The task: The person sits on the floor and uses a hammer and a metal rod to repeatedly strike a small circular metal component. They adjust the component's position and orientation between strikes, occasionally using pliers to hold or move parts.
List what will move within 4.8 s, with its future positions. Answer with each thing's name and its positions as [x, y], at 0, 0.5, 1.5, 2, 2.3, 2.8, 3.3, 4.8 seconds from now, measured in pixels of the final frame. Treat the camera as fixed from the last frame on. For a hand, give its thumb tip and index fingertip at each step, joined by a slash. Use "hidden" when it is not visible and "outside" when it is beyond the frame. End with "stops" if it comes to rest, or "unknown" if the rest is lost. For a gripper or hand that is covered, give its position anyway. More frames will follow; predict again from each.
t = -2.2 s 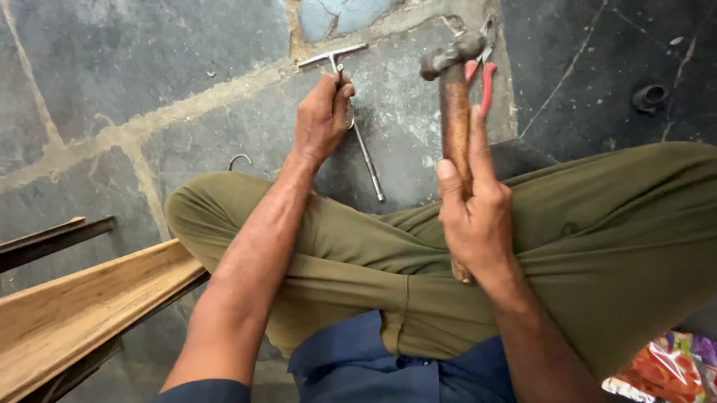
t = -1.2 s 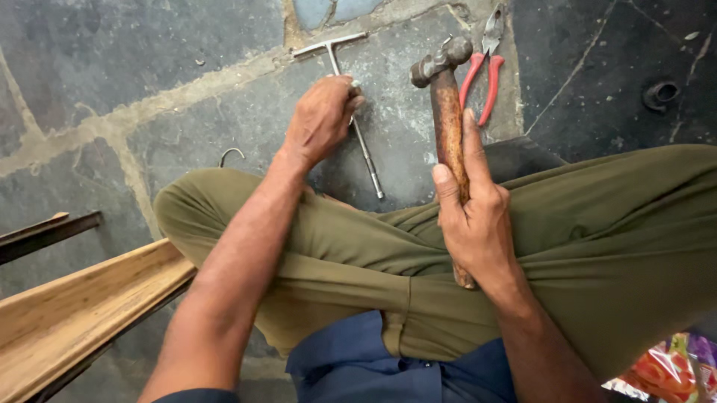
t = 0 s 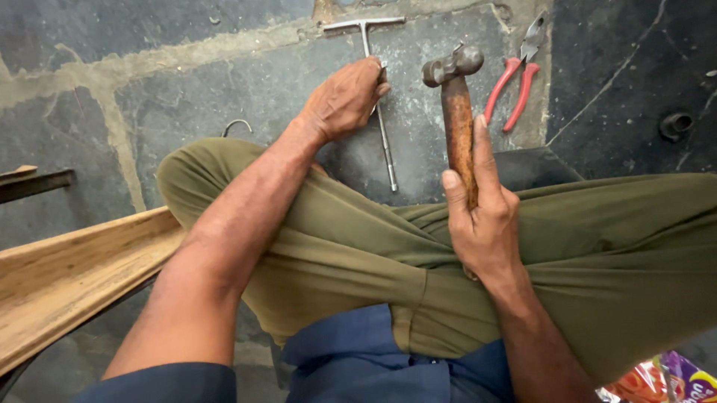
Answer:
ball-peen hammer with wooden handle: [459, 143] [456, 143] [441, 131] [499, 128] [499, 133] [481, 138] [480, 145] [471, 120]
thin metal rod: [381, 72] [383, 75] [387, 80] [329, 24] [373, 60] [381, 52] hidden [374, 56]
left hand: [385, 89]/[374, 80] [386, 89]/[373, 81] [387, 91]/[383, 80] [344, 51]/[346, 46] [361, 110]/[356, 70] [364, 109]/[362, 65] [373, 122]/[361, 77] [356, 111]/[352, 75]
right hand: [447, 169]/[485, 115] [448, 171]/[483, 117] [440, 162]/[473, 102] [480, 150]/[529, 93] [475, 148]/[524, 92] [462, 150]/[497, 91] [461, 146]/[500, 95] [461, 118]/[500, 76]

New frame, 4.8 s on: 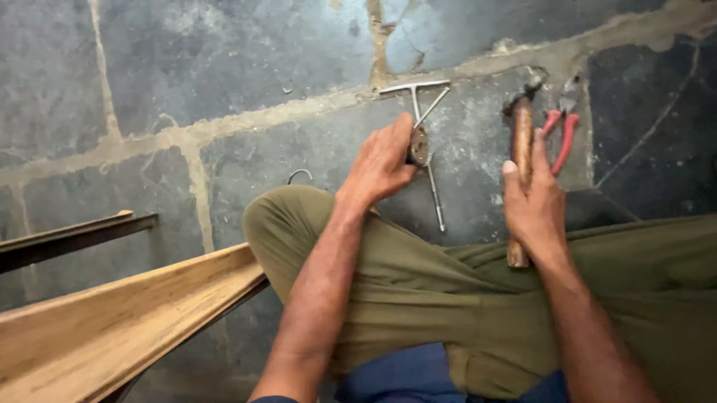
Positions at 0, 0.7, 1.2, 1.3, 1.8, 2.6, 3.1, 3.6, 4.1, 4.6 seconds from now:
ball-peen hammer with wooden handle: [521, 166] [519, 142] [508, 131] [508, 131] [508, 131] [508, 131] [508, 131] [508, 131] [508, 131] [494, 143]
thin metal rod: [426, 114] [436, 124] [443, 130] [441, 128] [458, 131] [466, 134] [461, 134] [466, 128] [456, 130] [448, 135]
cylindrical metal housing: [414, 147] [426, 153] [427, 157] [427, 157] [428, 157] [427, 150] [434, 153] [432, 149] hidden hidden
round metal plate with holes: [420, 147] [432, 153] [433, 158] [433, 157] [433, 157] [431, 151] [434, 151] [437, 150] hidden hidden
left hand: [409, 160]/[407, 130] [424, 167]/[420, 137] [422, 172]/[425, 140] [420, 173]/[424, 137] [426, 174]/[430, 141] [435, 175]/[432, 125] [443, 169]/[434, 135] [434, 132]/[433, 114] [443, 148]/[448, 129] [448, 146]/[447, 137]
right hand: [508, 164]/[542, 127] [493, 160]/[529, 117] [453, 130]/[449, 135] [466, 116]/[456, 130] [457, 124]/[451, 132] [468, 130]/[470, 128] [460, 131]/[464, 134] [465, 125]/[469, 124] [459, 129]/[465, 126] [474, 158]/[496, 133]

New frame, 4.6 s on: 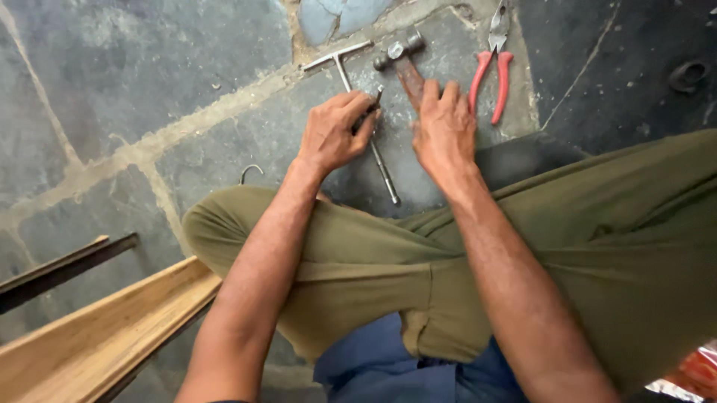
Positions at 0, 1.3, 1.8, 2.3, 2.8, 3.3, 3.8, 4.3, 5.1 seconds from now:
ball-peen hammer with wooden handle: [423, 103] [431, 276] [454, 273] [550, 160] [447, 143] [485, 155] [429, 156] [453, 147] [405, 152]
right hand: [414, 121]/[431, 90] [414, 188]/[435, 149] [438, 303]/[423, 239] [564, 179]/[585, 152] [441, 169]/[475, 106] [450, 191]/[483, 129] [429, 174]/[449, 119] [446, 161]/[472, 112] [412, 164]/[429, 104]

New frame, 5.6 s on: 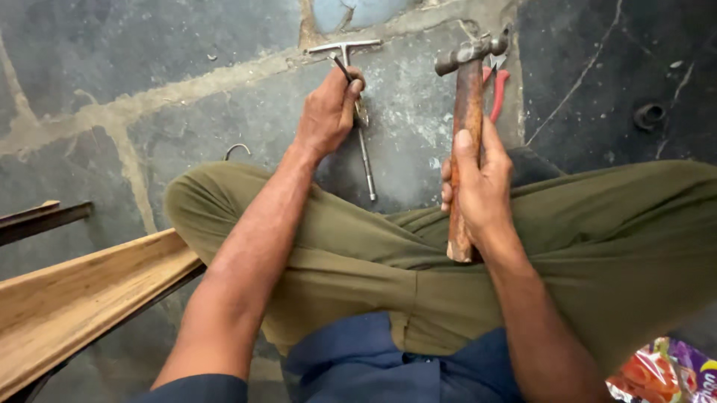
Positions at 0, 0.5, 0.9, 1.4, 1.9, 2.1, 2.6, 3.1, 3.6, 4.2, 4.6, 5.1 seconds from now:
ball-peen hammer with wooden handle: [467, 137] [458, 138] [449, 133] [444, 136] [420, 143] [589, 201] [449, 129] [455, 128] [451, 135] [443, 131] [443, 138] [446, 136]
thin metal rod: [346, 75] [366, 93] [366, 94] [372, 95] [371, 97] [377, 93] [354, 80] [309, 51] [341, 82] [324, 64] [303, 86] [301, 79]
cylindrical metal housing: [356, 114] [356, 114] [356, 114] [356, 114] [356, 114] [356, 114] [356, 114] [356, 114] [352, 131] [350, 123] [329, 139] [327, 135]
round metal plate with holes: [362, 113] [362, 113] [362, 113] [362, 113] [362, 113] [362, 113] [362, 113] [362, 113] [363, 129] [360, 121] [343, 138] [342, 134]
left hand: [356, 83]/[358, 76] [372, 99]/[368, 96] [370, 102]/[370, 96] [370, 103]/[370, 97] [372, 103]/[369, 96] [370, 105]/[372, 97] [359, 93]/[358, 87] [345, 71]/[327, 67] [353, 150]/[333, 106] [369, 145]/[339, 100] [359, 162]/[320, 112] [356, 158]/[326, 102]
right hand: [461, 134]/[456, 113] [451, 134]/[451, 109] [442, 140]/[454, 104] [436, 145]/[454, 106] [411, 159]/[434, 106] [500, 173]/[592, 109] [438, 141]/[459, 99] [451, 120]/[452, 99] [442, 120]/[446, 101] [424, 130]/[440, 102] [424, 138]/[435, 101] [426, 138]/[439, 104]

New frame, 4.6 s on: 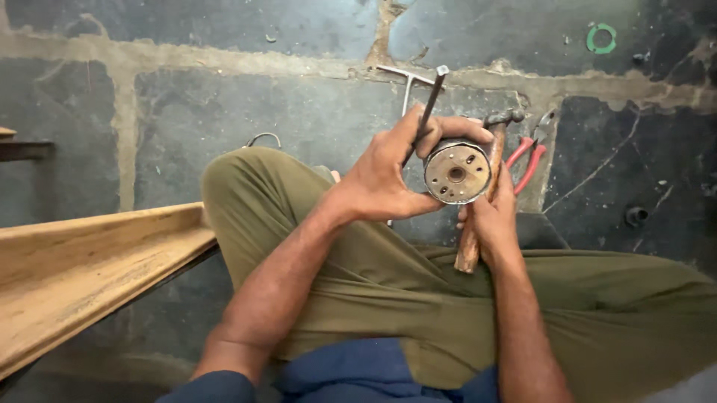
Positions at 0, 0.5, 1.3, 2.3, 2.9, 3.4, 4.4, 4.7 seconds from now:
ball-peen hammer with wooden handle: [485, 188] [481, 188] [486, 186] [557, 189] [565, 200] [564, 199] [669, 262] [520, 251]
thin metal rod: [427, 112] [424, 105] [424, 95] [419, 114] [433, 109] [424, 132] [414, 145] [405, 136]
cylindrical metal housing: [456, 171] [451, 167] [453, 156] [403, 144] [391, 148] stops
round metal plate with holes: [457, 172] [453, 168] [454, 156] [409, 145] [421, 179] stops
left hand: [452, 196]/[439, 141] [449, 192]/[447, 134] [460, 188]/[420, 134] [376, 152]/[389, 126] [417, 123]/[424, 126] [422, 142]/[418, 135] [409, 147]/[412, 141] [410, 149]/[414, 136]
right hand: [470, 184]/[485, 153] [469, 184]/[484, 157] [464, 184]/[486, 158] [474, 176]/[484, 164] [481, 175]/[489, 165] [477, 176]/[484, 166] [483, 221]/[530, 179] [448, 234]/[477, 189]

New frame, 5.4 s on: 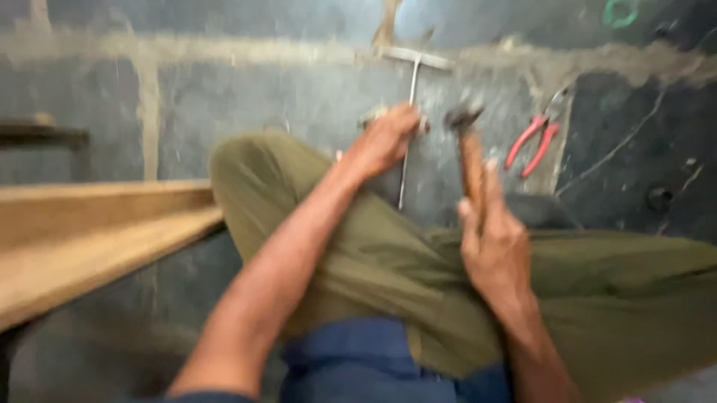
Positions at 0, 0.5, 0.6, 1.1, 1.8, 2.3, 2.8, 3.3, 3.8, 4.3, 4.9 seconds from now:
ball-peen hammer with wooden handle: [474, 185] [506, 163] [508, 151] [496, 127] [471, 109] stops
thin metal rod: [384, 93] [369, 78] [364, 90] hidden hidden [363, 127] stops
cylindrical metal housing: [374, 119] [374, 119] [374, 119] [401, 135] [430, 90] [437, 102] [437, 117] [436, 123] [452, 120] stops
copper wire coil on spool: hidden hidden hidden hidden [436, 96] [446, 99] [427, 65] [427, 65] [427, 65] [421, 55] [424, 58]
left hand: [411, 130]/[425, 124] [367, 95]/[359, 99] [360, 104]/[351, 101] [379, 132]/[396, 121] [434, 125]/[436, 73] [459, 134]/[446, 87] [433, 91]/[461, 110] [451, 139]/[419, 115] [435, 137]/[442, 88] [448, 63]/[400, 46] [440, 71]/[407, 54]
right hand: [464, 206]/[492, 165] [485, 168]/[506, 143] [483, 152]/[506, 127] [470, 150]/[490, 104] [405, 180]/[423, 141] [428, 153]/[466, 105] [429, 152]/[467, 102] [429, 165]/[457, 105] [450, 149]/[469, 111] [441, 147]/[479, 133] [424, 162]/[460, 150]

